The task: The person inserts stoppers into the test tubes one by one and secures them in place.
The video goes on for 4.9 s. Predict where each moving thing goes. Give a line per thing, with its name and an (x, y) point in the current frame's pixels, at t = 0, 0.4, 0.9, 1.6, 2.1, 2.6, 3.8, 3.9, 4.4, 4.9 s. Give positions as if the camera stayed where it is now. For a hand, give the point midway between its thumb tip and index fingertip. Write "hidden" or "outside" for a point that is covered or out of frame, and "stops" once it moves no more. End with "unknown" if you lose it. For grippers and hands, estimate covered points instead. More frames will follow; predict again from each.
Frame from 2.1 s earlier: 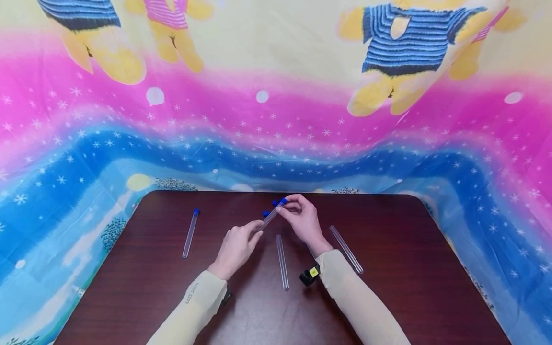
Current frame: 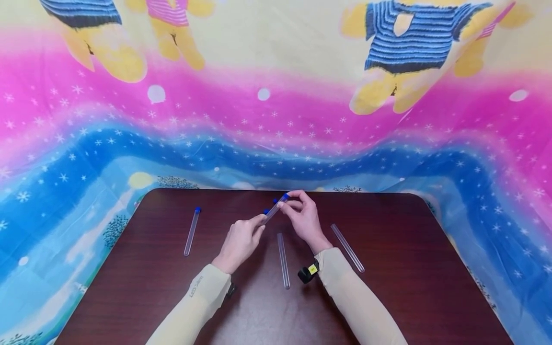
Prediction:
clear test tube: (271, 215) (271, 214) (270, 215) (263, 212) (256, 213) (248, 213) (229, 216) (227, 217) (222, 221) (217, 224)
blue stopper: (285, 196) (285, 197) (285, 198) (277, 195) (270, 195) (261, 196) (237, 196) (234, 197) (228, 200) (223, 203)
left hand: (268, 222) (268, 222) (267, 223) (259, 222) (252, 223) (243, 223) (228, 227) (226, 228) (222, 230) (218, 234)

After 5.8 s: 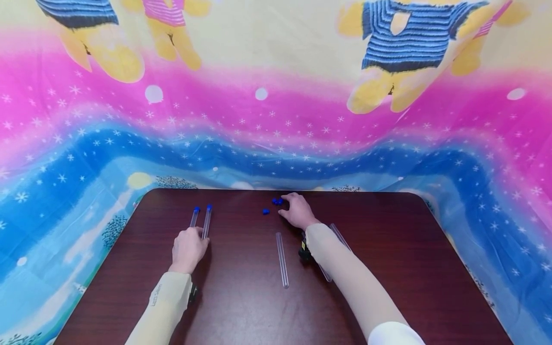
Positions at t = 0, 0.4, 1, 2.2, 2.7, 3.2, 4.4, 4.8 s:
left hand: (208, 236) (206, 237) (205, 237) (210, 227) (223, 226) (231, 225) (268, 243) (277, 252)

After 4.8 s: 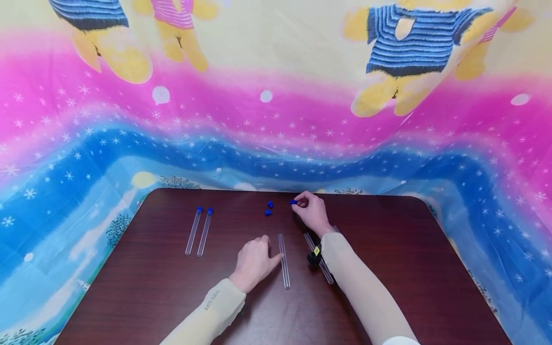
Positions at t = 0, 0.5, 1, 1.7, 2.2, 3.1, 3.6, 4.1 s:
clear test tube: (284, 261) (284, 261) (282, 260) (272, 247) (263, 236) (260, 228) stops
left hand: (279, 253) (287, 258) (284, 261) (275, 249) (265, 238) (261, 232) stops

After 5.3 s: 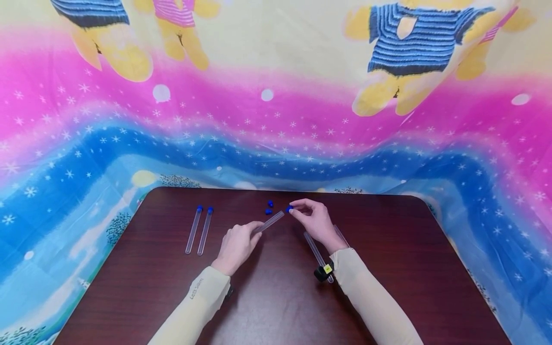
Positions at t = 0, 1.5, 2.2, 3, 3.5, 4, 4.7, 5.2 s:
clear test tube: (266, 225) (272, 225) (274, 223) stops
left hand: (265, 230) (270, 233) (273, 233) stops

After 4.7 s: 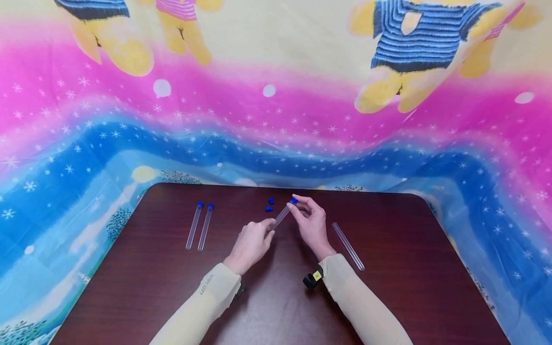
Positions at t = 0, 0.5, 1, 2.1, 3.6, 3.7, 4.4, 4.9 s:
clear test tube: (278, 220) (277, 220) (270, 213) (256, 213) (231, 219) (230, 220) (223, 223) (221, 226)
blue stopper: (293, 200) (293, 200) (281, 193) (265, 193) (238, 198) (237, 199) (228, 202) (225, 205)
left hand: (278, 228) (277, 228) (269, 224) (255, 223) (231, 229) (230, 230) (226, 229) (224, 231)
right hand: (294, 201) (292, 199) (292, 199) (288, 200) (275, 201) (273, 201) (268, 209) (268, 213)

